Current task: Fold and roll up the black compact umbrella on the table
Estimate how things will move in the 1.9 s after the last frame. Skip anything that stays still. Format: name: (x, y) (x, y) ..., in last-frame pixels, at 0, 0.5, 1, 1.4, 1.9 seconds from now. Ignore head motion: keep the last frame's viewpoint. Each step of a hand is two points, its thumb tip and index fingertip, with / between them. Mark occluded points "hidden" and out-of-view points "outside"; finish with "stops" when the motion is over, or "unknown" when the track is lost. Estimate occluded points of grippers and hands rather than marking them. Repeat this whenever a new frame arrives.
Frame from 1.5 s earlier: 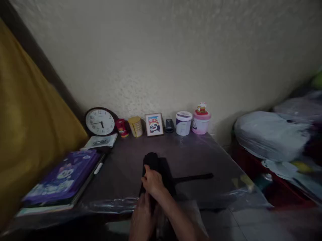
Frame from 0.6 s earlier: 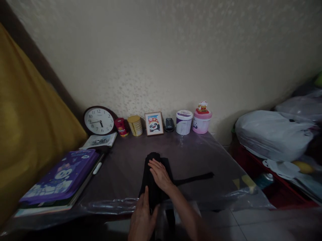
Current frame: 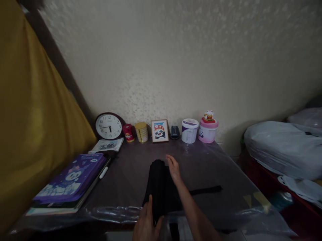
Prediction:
right hand: (168, 159)/(164, 156) (170, 167)/(164, 164) (174, 171)/(169, 166) (169, 164)/(165, 162) (157, 161)/(157, 162)

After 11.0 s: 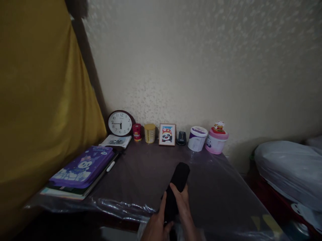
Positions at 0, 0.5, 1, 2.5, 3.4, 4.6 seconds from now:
black compact umbrella: (176, 191) (169, 189) (167, 190) (168, 190) (165, 188) (158, 185)
left hand: (169, 224)/(163, 194) (162, 217)/(158, 191) (161, 222)/(157, 191) (159, 222)/(159, 194) (157, 208)/(152, 190) (135, 203)/(139, 181)

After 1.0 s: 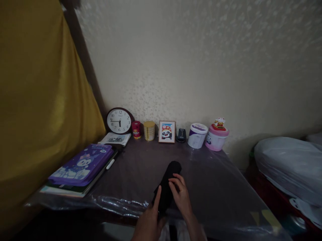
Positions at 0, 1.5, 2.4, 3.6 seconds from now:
black compact umbrella: (168, 187) (168, 187) (166, 185) (159, 182)
left hand: (161, 219)/(157, 188) (160, 218)/(160, 191) (158, 205)/(152, 187) (135, 200)/(139, 178)
right hand: (171, 183)/(169, 182) (176, 189)/(167, 182) (190, 187)/(186, 181) (197, 187)/(192, 184)

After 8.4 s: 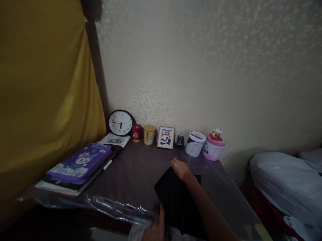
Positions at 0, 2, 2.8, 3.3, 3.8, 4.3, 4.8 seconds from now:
black compact umbrella: (178, 199) (180, 197) (178, 192) (179, 192) (177, 192) stops
right hand: (173, 164)/(172, 166) (188, 170)/(186, 167) unknown

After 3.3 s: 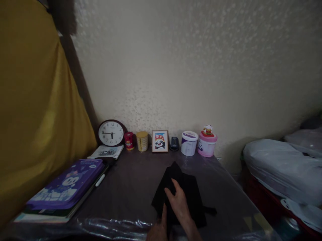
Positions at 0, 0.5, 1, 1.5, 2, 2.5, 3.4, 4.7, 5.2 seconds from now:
left hand: (166, 233)/(164, 204) (166, 232)/(160, 208) (167, 235)/(167, 209) (167, 231)/(167, 211) (173, 210)/(169, 205) unknown
right hand: (168, 188)/(169, 178) (160, 192)/(161, 182) (157, 195)/(156, 190) (158, 199)/(154, 204) (167, 179)/(163, 179) (163, 177)/(161, 174) (201, 190)/(198, 186) (190, 183)/(181, 183) (183, 183)/(179, 177)

